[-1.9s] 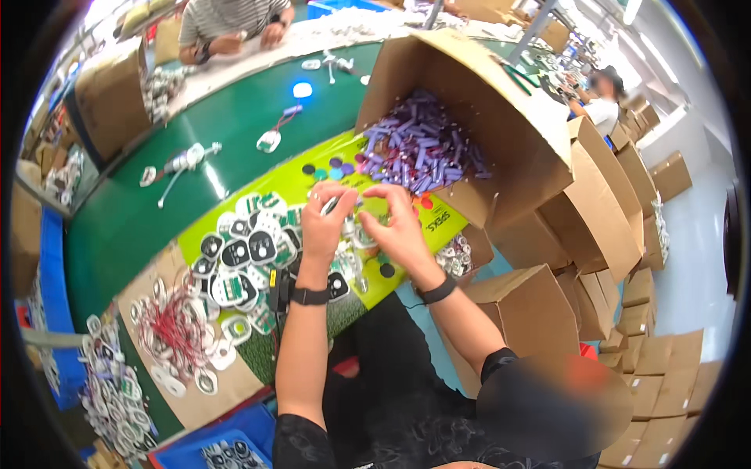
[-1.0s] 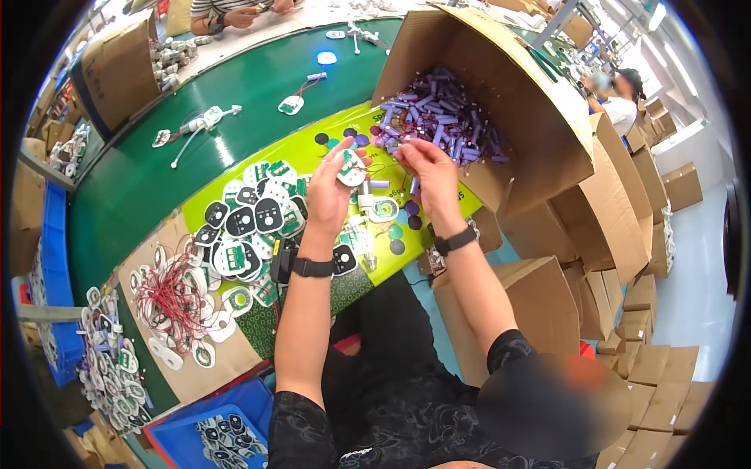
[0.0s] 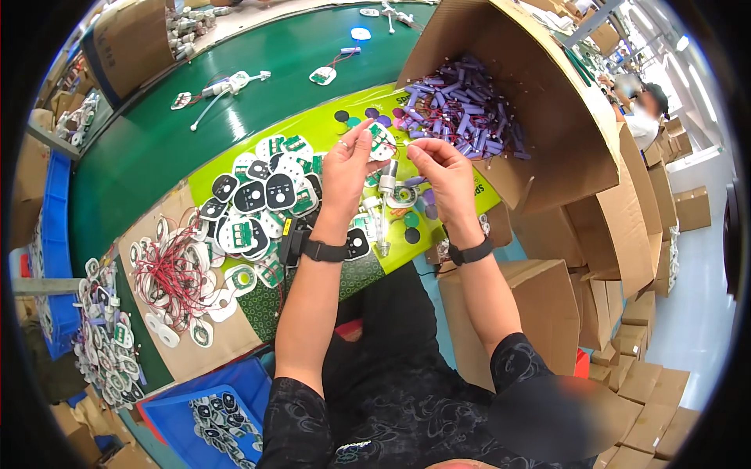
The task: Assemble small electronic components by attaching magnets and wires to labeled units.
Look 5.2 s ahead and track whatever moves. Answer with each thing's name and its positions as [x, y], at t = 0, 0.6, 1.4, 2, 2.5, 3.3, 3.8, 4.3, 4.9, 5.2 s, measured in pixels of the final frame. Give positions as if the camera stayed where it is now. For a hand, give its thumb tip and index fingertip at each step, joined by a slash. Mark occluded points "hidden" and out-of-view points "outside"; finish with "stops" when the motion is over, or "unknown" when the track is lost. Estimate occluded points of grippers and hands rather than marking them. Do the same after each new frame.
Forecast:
white panel with green circuit board and wired pump: [379, 142] [378, 140] [373, 141] [388, 139] [437, 135] outside [363, 4] [231, 80] stops
purple battery with wire lead: [413, 182] hidden hidden hidden [405, 171] [356, 31] [370, 36] [308, 58] hidden hidden
left hand: [368, 132]/[374, 122] [371, 138]/[373, 125] [369, 140]/[367, 127] [369, 137]/[367, 123] [386, 112]/[378, 99] outside [330, 3]/outside [288, 31]/[286, 31] [328, 272]/[323, 256] [354, 248]/[351, 232]
right hand: [412, 151]/[412, 145] [388, 153]/[392, 147] [383, 152]/[385, 149] [393, 150]/[392, 140] [444, 173]/[442, 162] [443, 183]/[441, 173] [439, 188]/[437, 177] [438, 189]/[435, 179] [422, 198]/[418, 187] [378, 233]/[373, 206]

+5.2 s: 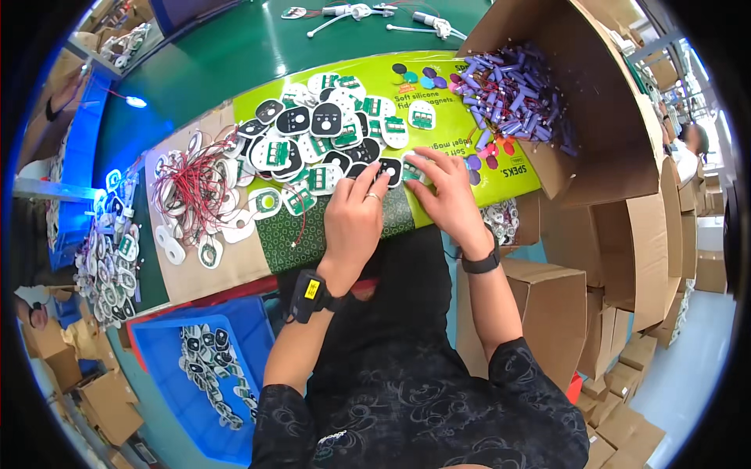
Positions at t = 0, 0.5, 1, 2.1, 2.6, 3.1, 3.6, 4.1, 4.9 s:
white panel with green circuit board: [413, 169] [366, 216] [242, 269] [285, 212] [338, 197] [339, 207] [343, 198] [338, 198] [333, 202]
white ring light piece with red wire: [265, 203] [265, 203] [265, 203] [228, 205] [397, 259] [376, 247] hidden hidden [373, 249]
left hand: [387, 195]/[387, 177] [362, 215]/[366, 194] [231, 272]/[227, 258] [279, 207]/[285, 196] [328, 198]/[335, 175] [343, 204]/[347, 199] [336, 199]/[342, 186] [331, 200]/[335, 177] [328, 205]/[331, 181]
right hand: [413, 186]/[414, 157] [366, 233]/[370, 194] [308, 244]/[299, 237] [288, 125]/[251, 103] [390, 207]/[389, 194] [359, 202]/[361, 196] [358, 198]/[359, 189] [350, 195]/[350, 188] [345, 204]/[343, 195]

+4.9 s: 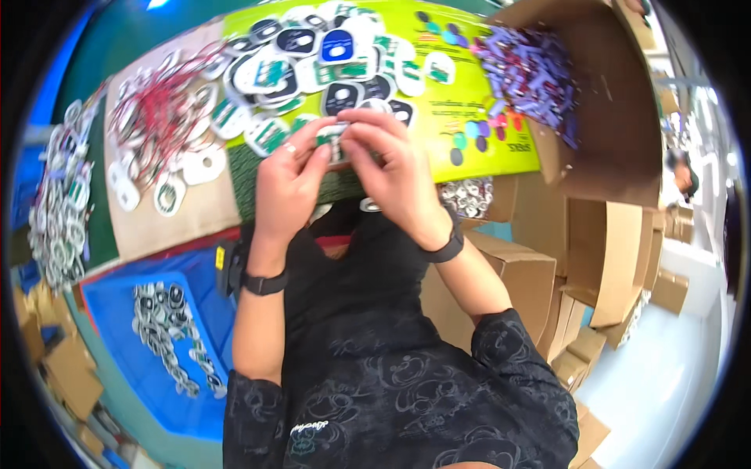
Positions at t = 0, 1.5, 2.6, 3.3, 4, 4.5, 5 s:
white ring light piece with red wire: [371, 205] [318, 212] [352, 204] [351, 201] [348, 202] [346, 203] [341, 204]
left hand: [326, 146]/[335, 118] [327, 149]/[344, 144] [344, 144]/[347, 145] [332, 141]/[337, 112] stops
right hand: [349, 148]/[349, 136] [449, 135]/[447, 120] [362, 155]/[364, 143] [361, 155]/[362, 145] [362, 155]/[361, 146] [358, 153]/[355, 143] [362, 145]/[354, 135]

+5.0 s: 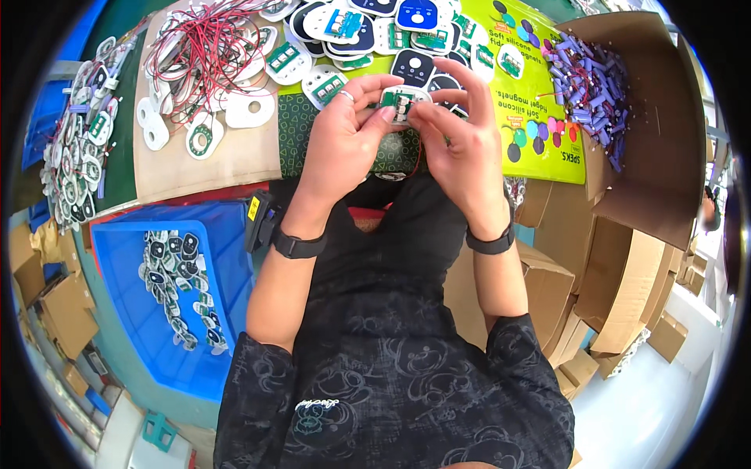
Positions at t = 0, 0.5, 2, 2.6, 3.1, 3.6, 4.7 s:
white ring light piece with red wire: [391, 176] [399, 174] outside outside outside outside outside
right hand: [424, 120]/[419, 107] [429, 126]/[427, 110] [501, 114]/[503, 103] [502, 116]/[507, 106] [499, 115]/[505, 104] [494, 115]/[495, 104] [503, 109]/[502, 100]

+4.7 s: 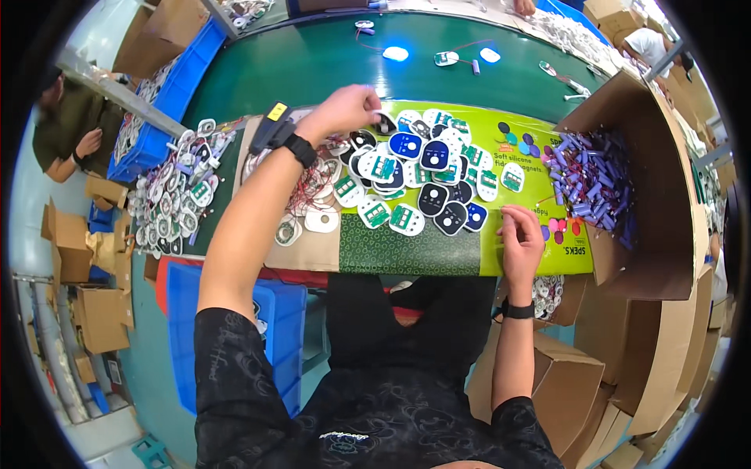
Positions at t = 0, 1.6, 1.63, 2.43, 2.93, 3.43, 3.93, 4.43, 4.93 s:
black-faced white panel with circuit board: [383, 122] [337, 307] [337, 301] [285, 218] hidden hidden hidden hidden hidden
white ring light piece with red wire: hidden [363, 297] [370, 299] [347, 222] stops
left hand: [378, 119]/[375, 109] [333, 283]/[357, 280] [329, 274]/[358, 267] [296, 197]/[305, 202] [285, 189]/[278, 183] [296, 167]/[295, 164] [290, 168]/[282, 163] [297, 167]/[292, 160] [256, 174]/[260, 173]
right hand: [508, 219]/[506, 211] [381, 317]/[356, 307] [388, 322]/[364, 314] [370, 244]/[348, 229] [309, 151]/[303, 144] [305, 141]/[309, 138] [299, 143]/[307, 141] [297, 144]/[295, 135] [330, 157]/[320, 144]

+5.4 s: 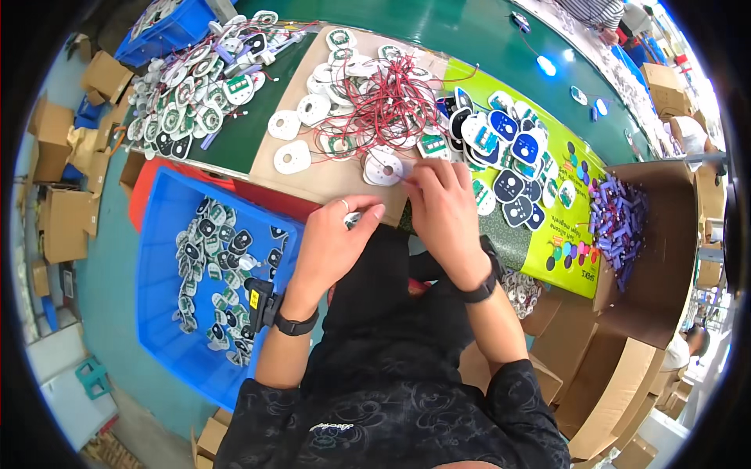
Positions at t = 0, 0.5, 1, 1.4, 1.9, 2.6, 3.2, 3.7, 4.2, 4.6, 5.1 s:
black-faced white panel with circuit board: [353, 218] [387, 213] [367, 193] [347, 185] [355, 159] [356, 170] [437, 269] [461, 253] [463, 250] [469, 250] [504, 233]
white ring light piece with red wire: [442, 231] [457, 283] [423, 238] [402, 231] [367, 220] [372, 217] [485, 289] [488, 271] [495, 271] [500, 271] [510, 270]
left hand: [379, 207]/[370, 198] [402, 181]/[418, 182] [378, 157]/[390, 162] [352, 144]/[366, 152] [358, 114]/[376, 122] [366, 119]/[389, 134] [483, 282]/[483, 240] [491, 253]/[493, 245] [489, 250]/[489, 248] [498, 253]/[492, 251] [507, 210]/[512, 218]
right hand: [415, 187]/[418, 177] [452, 267]/[450, 263] [422, 215]/[422, 210] [401, 163]/[409, 150] [421, 123]/[435, 110] [442, 114]/[466, 87] [507, 269]/[486, 276] [496, 266]/[502, 258] [505, 264]/[509, 257] [507, 265]/[512, 260] [527, 265]/[530, 263]

